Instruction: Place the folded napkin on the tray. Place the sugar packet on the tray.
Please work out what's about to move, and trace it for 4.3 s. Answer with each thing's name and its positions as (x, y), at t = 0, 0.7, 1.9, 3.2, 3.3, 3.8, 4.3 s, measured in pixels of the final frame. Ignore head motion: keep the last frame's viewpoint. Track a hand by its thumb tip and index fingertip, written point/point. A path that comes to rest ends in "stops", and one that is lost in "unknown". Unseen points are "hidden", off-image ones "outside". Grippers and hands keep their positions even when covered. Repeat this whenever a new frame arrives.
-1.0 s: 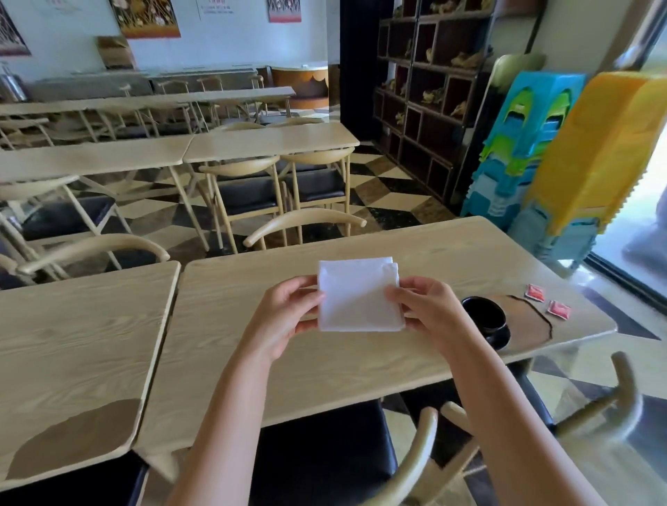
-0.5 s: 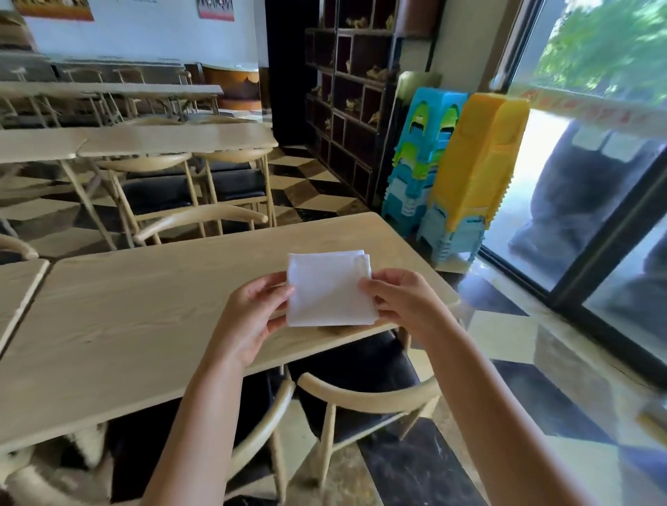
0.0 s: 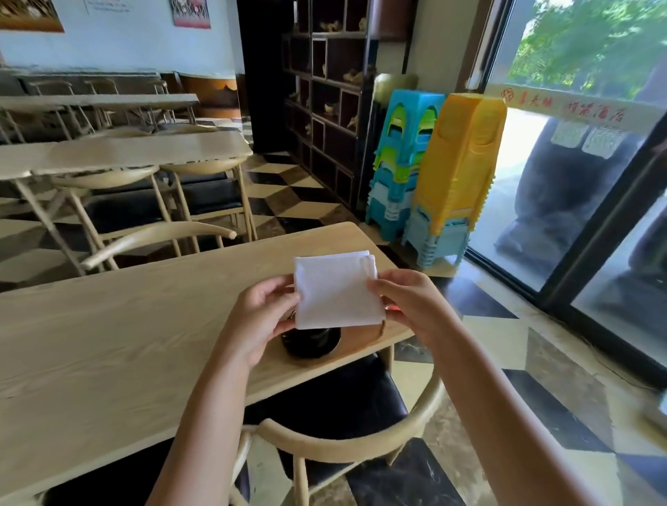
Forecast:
folded white napkin: (338, 290) (346, 235) (356, 306) (348, 309) stops
red sugar packet: (379, 293) (379, 293) (379, 293) (379, 293) (379, 293) (380, 291) (382, 229)
red sugar packet: (397, 306) (397, 306) (397, 306) (397, 306) (397, 306) (400, 306) (394, 221)
left hand: (297, 292)/(304, 274) (322, 238)/(325, 222) (370, 326)/(357, 304) (377, 306)/(375, 304) (377, 294)/(375, 294) (381, 293)/(372, 292) (377, 228)/(387, 229)
right hand: (367, 281)/(364, 283) (367, 230)/(365, 231) (369, 300)/(367, 302) (393, 289)/(392, 286) (394, 298)/(395, 292) (397, 304)/(403, 300) (397, 227)/(395, 216)

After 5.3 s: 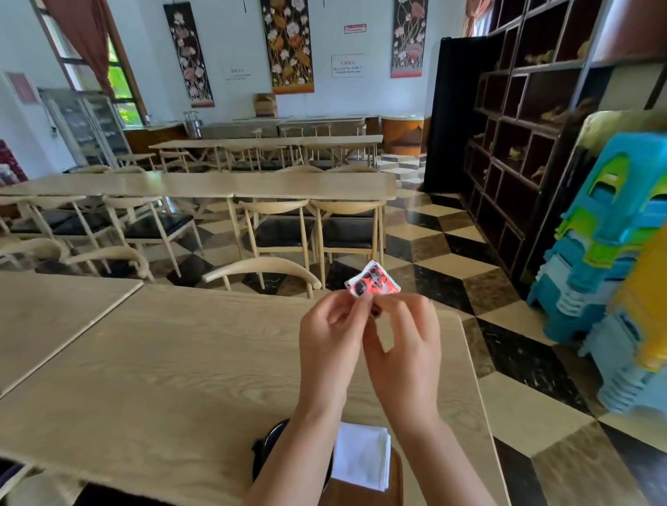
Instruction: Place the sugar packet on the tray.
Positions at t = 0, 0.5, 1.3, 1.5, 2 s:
red sugar packet: (370, 283) (372, 322) (354, 497) outside outside
red sugar packet: (375, 284) (375, 321) (352, 480) (354, 493) (353, 490)
left hand: (369, 294)/(377, 300) (353, 321)/(360, 312) (337, 490)/(337, 484) (339, 504)/(340, 500) outside/(340, 501)
right hand: (371, 316)/(373, 300) (392, 312)/(385, 315) (371, 496)/(369, 505) outside (374, 505)/outside

